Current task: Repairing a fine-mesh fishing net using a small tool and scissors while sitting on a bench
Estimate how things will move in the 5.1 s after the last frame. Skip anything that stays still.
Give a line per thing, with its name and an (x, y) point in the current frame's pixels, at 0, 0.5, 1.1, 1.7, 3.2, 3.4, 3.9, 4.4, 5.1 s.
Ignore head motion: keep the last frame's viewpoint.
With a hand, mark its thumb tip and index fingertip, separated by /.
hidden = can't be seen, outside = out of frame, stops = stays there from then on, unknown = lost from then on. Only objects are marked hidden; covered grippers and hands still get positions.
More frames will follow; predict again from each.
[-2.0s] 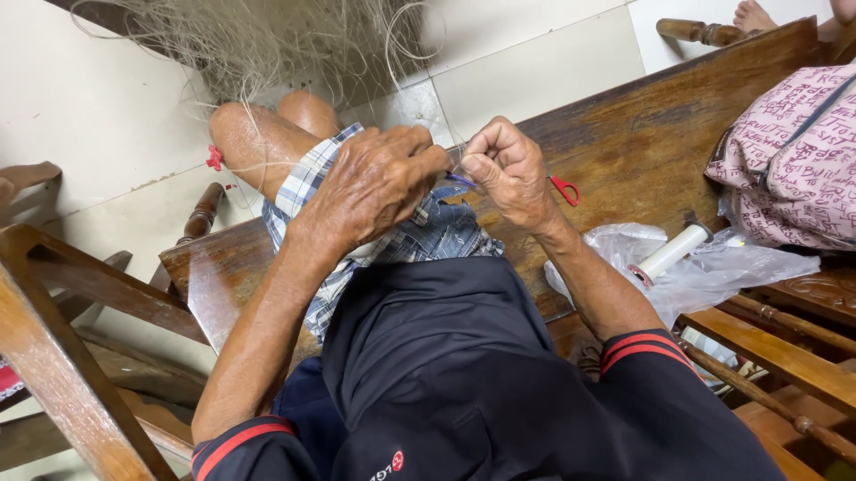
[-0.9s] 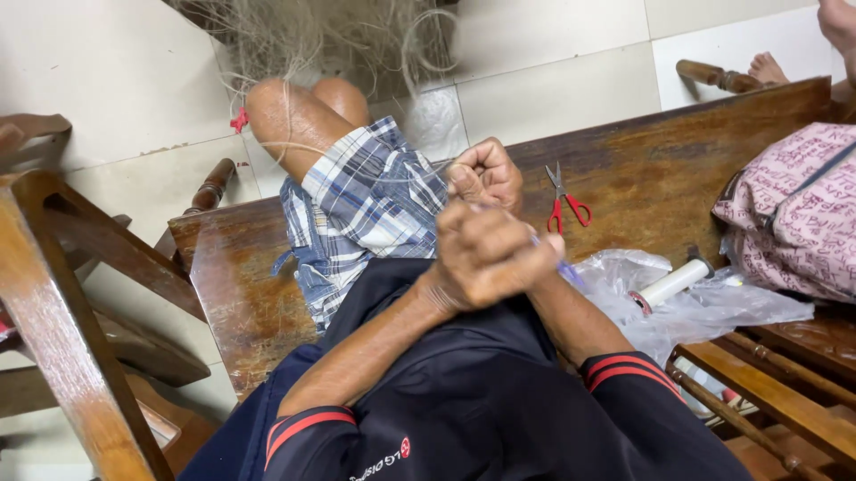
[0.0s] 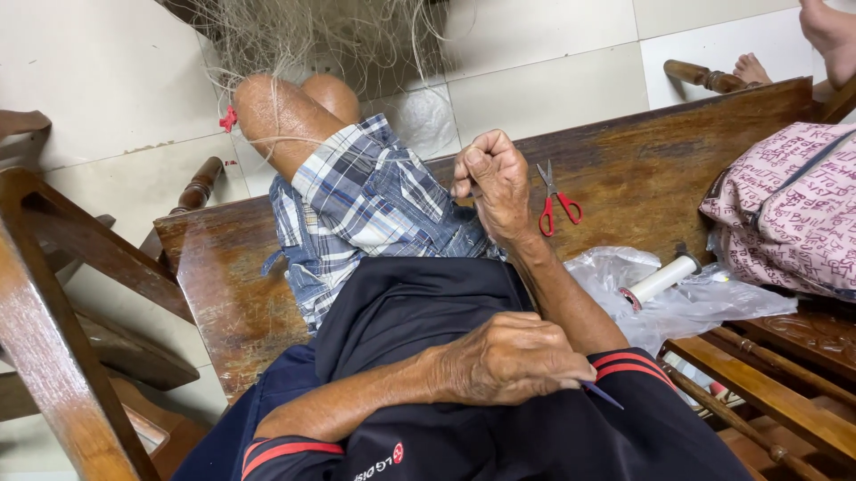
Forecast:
blue netting needle: (588, 387) (593, 411) (589, 393) (588, 387) (571, 381) (567, 371) (574, 371) stops
red-handled scissors: (554, 198) (554, 198) (554, 198) (554, 198) (554, 198) (554, 198) (556, 199) (548, 201) (509, 174)
fine-mesh fishing net with edge cord: (314, 37) (315, 38) (313, 36) (314, 36) (326, 16) (315, 34) stops
left hand: (573, 387)/(595, 372) (575, 413)/(600, 401) (572, 398)/(596, 387) (572, 390)/(595, 380) (563, 381)/(576, 381) (559, 371)/(573, 368) (565, 374)/(583, 370) stops
right hand: (468, 151)/(475, 157) (469, 148)/(474, 155) (462, 152)/(463, 152) (439, 178)/(437, 193) (448, 176)/(445, 194) (475, 183)/(462, 185) (539, 219)/(568, 198) (541, 215)/(543, 206) (522, 184)/(501, 170)

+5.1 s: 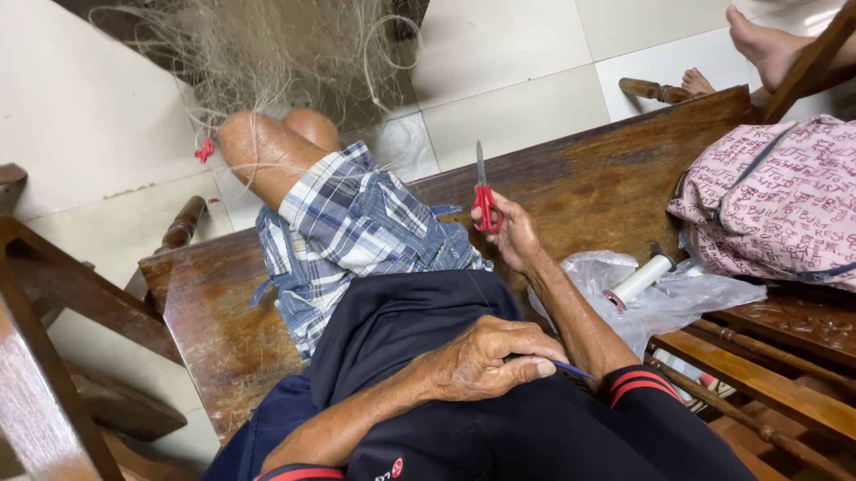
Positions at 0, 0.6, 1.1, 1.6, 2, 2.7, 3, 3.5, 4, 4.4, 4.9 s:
blue netting needle: (558, 365) (567, 381) (568, 388) (572, 397) (573, 398) (574, 399) (574, 400) (569, 399) (397, 255) (405, 241) (349, 215)
red-handled scissors: (483, 191) (477, 199) (480, 242) (468, 242) (457, 223) (450, 217) (450, 216) (452, 240) (508, 199) (528, 195) (480, 111)
left hand: (549, 368)/(570, 363) (554, 384)/(572, 376) (549, 391)/(573, 380) (552, 402)/(577, 387) (552, 403)/(579, 387) (553, 405)/(580, 391) (553, 406)/(580, 390) (548, 400)/(572, 388) (397, 261)/(406, 254) (404, 251)/(413, 240) (365, 199)/(359, 184)
right hand: (496, 199)/(475, 187) (478, 224)/(464, 194) (499, 265)/(465, 256) (498, 260)/(456, 257) (482, 242)/(446, 238) (473, 238)/(441, 233) (470, 236)/(438, 232) (457, 265)/(445, 253) (492, 213)/(504, 200) (511, 203)/(519, 198) (468, 111)/(465, 107)

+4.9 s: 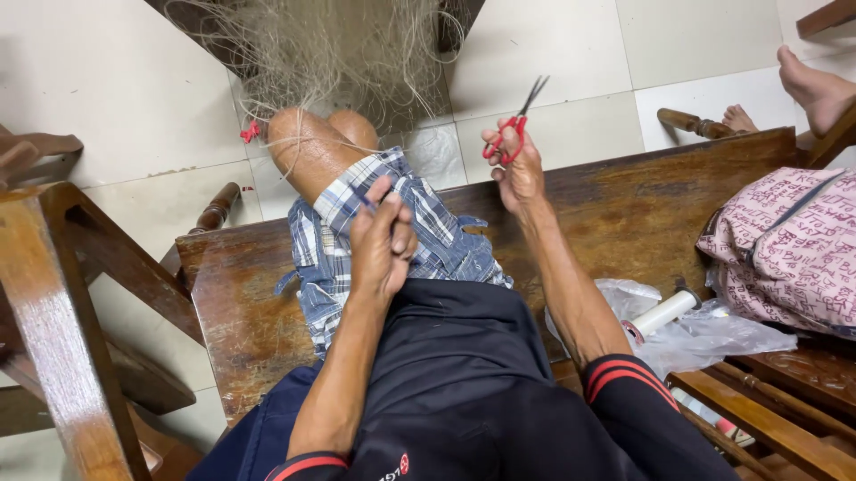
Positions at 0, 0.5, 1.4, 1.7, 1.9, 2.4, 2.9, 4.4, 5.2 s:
blue netting needle: (379, 211) (392, 151) (297, 251) (252, 273) (207, 271) (138, 238) (119, 196) (197, 87) (410, 198)
red-handled scissors: (516, 123) (502, 126) (441, 141) (465, 113) (528, 88) (600, 82) (603, 107) (593, 153) (675, 145)
fine-mesh fishing net with edge cord: (341, 53) (339, 47) (344, 42) (345, 40) (336, 40) (318, 46) (325, 44) (329, 55) (368, 3)
left hand: (396, 196)/(391, 182) (404, 129)/(400, 128) (322, 237)/(353, 236) (275, 259)/(305, 268) (225, 256)/(252, 262) (151, 210)/(178, 206) (125, 164)/(155, 167) (216, 82)/(213, 80) (421, 177)/(443, 176)
right hand: (505, 122)/(502, 118) (493, 125)/(486, 122) (447, 125)/(421, 136) (479, 90)/(461, 97) (525, 70)/(519, 74) (590, 69)/(587, 75) (586, 107)/(590, 102) (566, 167)/(569, 155) (640, 170)/(638, 134)

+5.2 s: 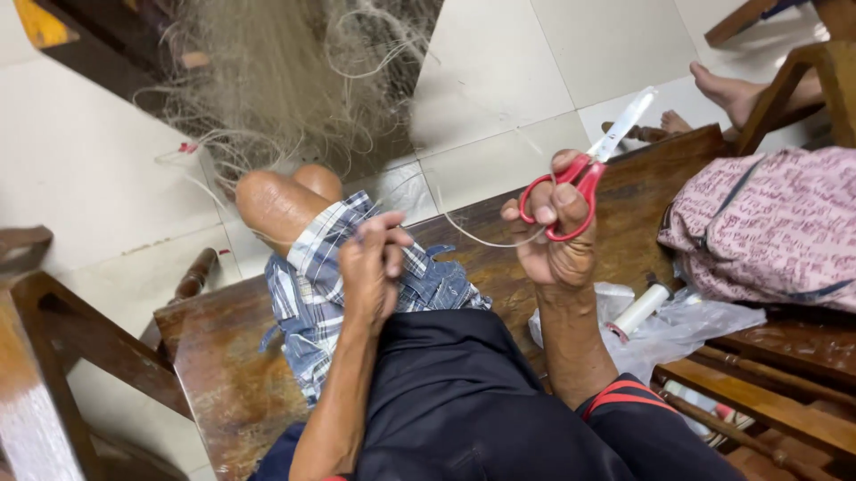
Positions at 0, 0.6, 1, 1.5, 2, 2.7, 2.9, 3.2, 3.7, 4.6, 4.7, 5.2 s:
blue netting needle: (368, 240) (444, 223) (398, 186) (365, 199) (385, 207) (364, 215) (368, 219) (369, 222) (369, 224) (362, 226) (356, 228) (339, 230)
red-handled scissors: (586, 166) (597, 180) (601, 178) (564, 160) (560, 156) (567, 161) (560, 160) (560, 158) (550, 158) (545, 162) (544, 164) (534, 170)
fine-mesh fishing net with edge cord: (294, 83) (318, 43) (352, 4) (368, 13) (358, 34) (341, 45) (346, 45) (349, 49) (349, 49) (342, 52) stops
left hand: (376, 220)/(397, 217) (422, 192)/(470, 191) (388, 170)/(408, 150) (361, 188)/(381, 183) (415, 202)/(417, 188) (378, 199)/(389, 202) (384, 202)/(393, 210) (382, 202)/(393, 210) (380, 207)/(392, 214) (373, 208)/(385, 217) (368, 211)/(380, 218) (340, 214)/(360, 217)
right hand: (563, 190)/(554, 160) (568, 200)/(569, 178) (573, 192)/(574, 177) (545, 164)/(546, 155) (542, 161)/(540, 152) (549, 167)/(549, 156) (543, 165)/(543, 155) (543, 162)/(544, 152) (533, 163)/(532, 153) (530, 167)/(529, 157) (528, 171)/(527, 159) (517, 178)/(515, 166)

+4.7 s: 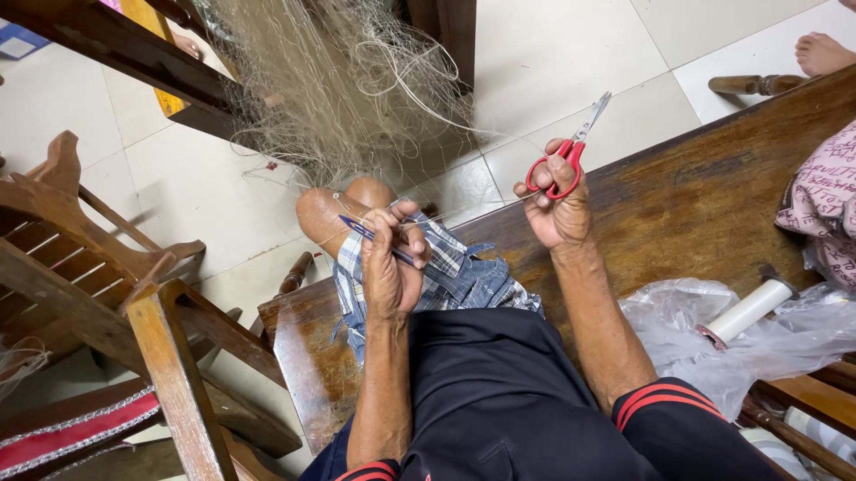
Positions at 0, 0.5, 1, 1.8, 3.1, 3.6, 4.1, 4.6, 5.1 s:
blue netting needle: (369, 235) (358, 237) (344, 243) (347, 249) (350, 253) stops
red-handled scissors: (571, 147) (557, 156) (534, 170) (483, 280) (452, 246) (450, 244) (447, 247) (452, 251) (443, 243)
fine-mesh fishing net with edge cord: (340, 83) (340, 84) (334, 87) (314, 104) (310, 107) (307, 111) stops
left hand: (379, 219)/(391, 224) (360, 223)/(375, 225) (347, 226)/(361, 225) (348, 227)/(363, 225) (351, 231)/(366, 232) (351, 232)/(366, 233) stops
right hand: (552, 157)/(552, 144) (538, 167)/(538, 155) (507, 184)/(511, 170) (465, 313)/(468, 280) (440, 284)/(441, 258) (444, 279)/(444, 257) (439, 291)/(439, 260) (444, 296)/(445, 269) (434, 284)/(437, 258)

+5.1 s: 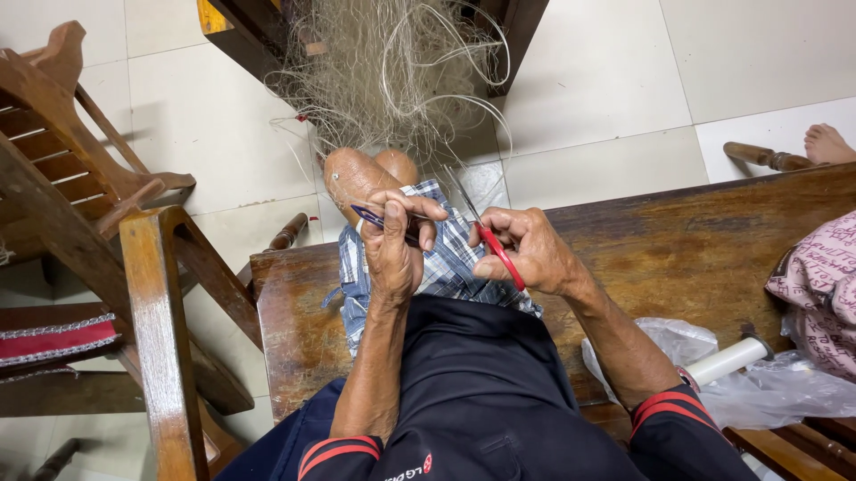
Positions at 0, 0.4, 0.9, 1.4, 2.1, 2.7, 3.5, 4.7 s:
blue netting needle: (383, 223) (378, 223) (361, 217) (355, 213) (351, 210) (363, 203) stops
red-handled scissors: (486, 232) (485, 219) (514, 227) (552, 169) (546, 175) (468, 251) (450, 236) (468, 229)
fine-mesh fishing net with edge cord: (384, 69) (385, 69) (381, 75) (382, 79) (378, 83) (368, 90) (362, 92) (358, 96)
left hand: (390, 201)/(403, 206) (387, 201)/(400, 208) (367, 199)/(382, 201) (360, 197)/(375, 198) (356, 193)/(370, 193) (368, 185)/(380, 187) (377, 186)/(390, 190) (373, 187)/(386, 193)
right hand: (469, 271)/(473, 246) (466, 252)/(474, 241) (495, 263)/(498, 236) (503, 195)/(512, 167) (491, 199)/(505, 174) (470, 298)/(458, 279) (454, 263)/(441, 267) (476, 258)/(447, 255)

